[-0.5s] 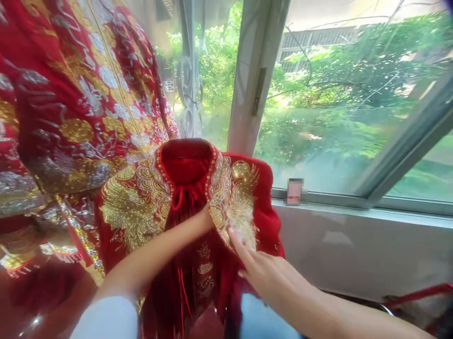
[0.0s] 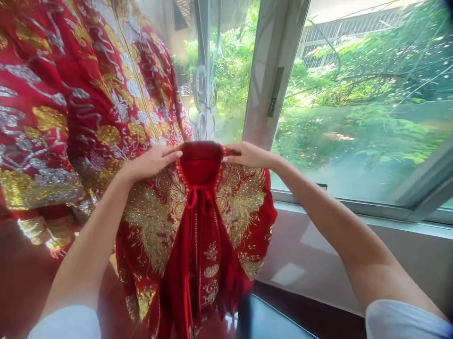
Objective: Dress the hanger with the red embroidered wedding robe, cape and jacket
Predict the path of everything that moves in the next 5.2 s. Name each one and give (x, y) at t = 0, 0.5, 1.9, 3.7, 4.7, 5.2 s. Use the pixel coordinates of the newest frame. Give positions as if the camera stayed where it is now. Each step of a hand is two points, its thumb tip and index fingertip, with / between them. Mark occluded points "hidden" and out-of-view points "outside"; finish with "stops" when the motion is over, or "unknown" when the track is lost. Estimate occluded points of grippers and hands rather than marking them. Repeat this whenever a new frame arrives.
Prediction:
red jacket with gold phoenix embroidery: (198, 217) (209, 218) (203, 206) (202, 196) (201, 201) (203, 203)
left hand: (182, 151)/(178, 161) (172, 161)/(166, 162) (206, 239)/(205, 241) (151, 287)/(162, 293) unknown
right hand: (223, 158)/(227, 160) (240, 160)/(240, 168) (206, 237)/(203, 224) (237, 298)/(242, 289) (221, 325)/(227, 329) (216, 325)/(222, 332)

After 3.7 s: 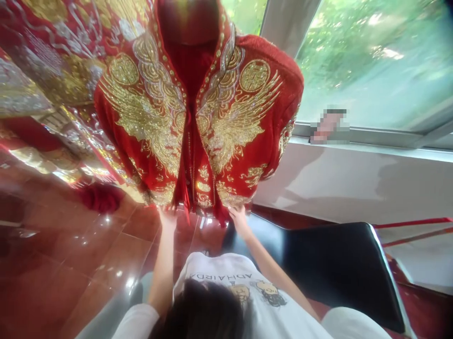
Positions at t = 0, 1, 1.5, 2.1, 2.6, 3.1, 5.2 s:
red jacket with gold phoenix embroidery: (198, 127) (197, 127) (199, 130) (200, 131) (197, 127) (200, 128) (195, 141)
right hand: (229, 206)/(233, 201) (216, 218)/(221, 220) (213, 218)/(217, 222) (213, 218)/(218, 222) (210, 225)/(211, 228) (204, 215)/(208, 223) (198, 104)/(195, 98)

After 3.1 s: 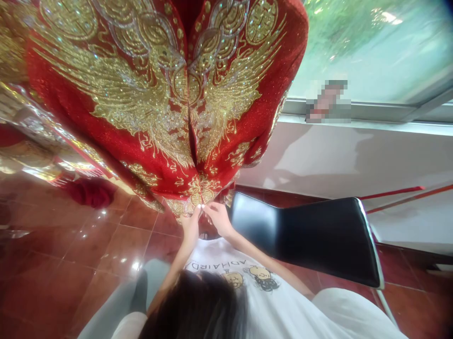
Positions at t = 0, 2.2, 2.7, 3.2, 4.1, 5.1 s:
red jacket with gold phoenix embroidery: (190, 108) (185, 125) (184, 123) (190, 124) (192, 124) (192, 114)
right hand: (201, 205)/(206, 213) (185, 71)/(180, 59) outside (298, 8)/(274, 30) (187, 70)/(197, 58) (304, 88)/(353, 52)

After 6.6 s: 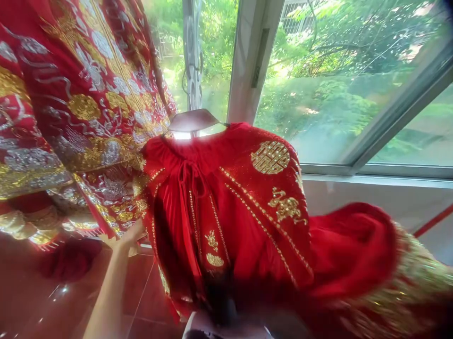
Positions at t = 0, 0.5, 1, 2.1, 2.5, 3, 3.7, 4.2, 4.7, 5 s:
red pleated drawstring skirt: (223, 217) (216, 209) (195, 198) (202, 213) (202, 212) (200, 206) (197, 204) stops

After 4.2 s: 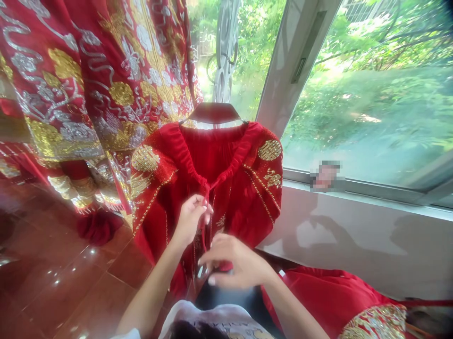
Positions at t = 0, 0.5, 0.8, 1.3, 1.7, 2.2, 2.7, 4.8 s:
red pleated drawstring skirt: (209, 198) (210, 199) (213, 199) (214, 199) (216, 200) (213, 197) (207, 201) (209, 248)
left hand: (208, 205)/(206, 206) (207, 213)/(207, 215) (208, 235)/(211, 238) (219, 198)/(223, 189) (207, 193)/(205, 196) (206, 198)/(206, 203) (196, 185)/(194, 185) unknown
right hand: (210, 268)/(202, 267) (208, 189)/(208, 199) (215, 184)/(212, 193) (253, 218)/(252, 226) (264, 212)/(265, 219) (211, 199)/(209, 207) (227, 222)/(228, 230) (273, 195)/(270, 191)

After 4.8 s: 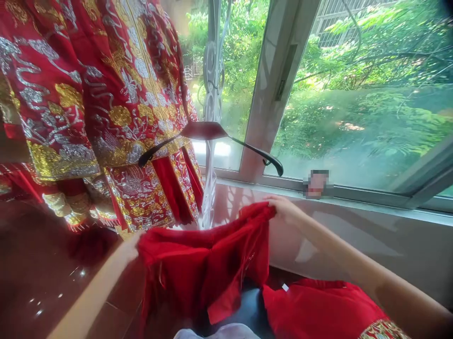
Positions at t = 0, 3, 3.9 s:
red pleated drawstring skirt: (207, 264) (217, 236) (208, 212)
right hand: (267, 205)/(265, 202) (286, 152)/(275, 172) (242, 168)/(247, 172)

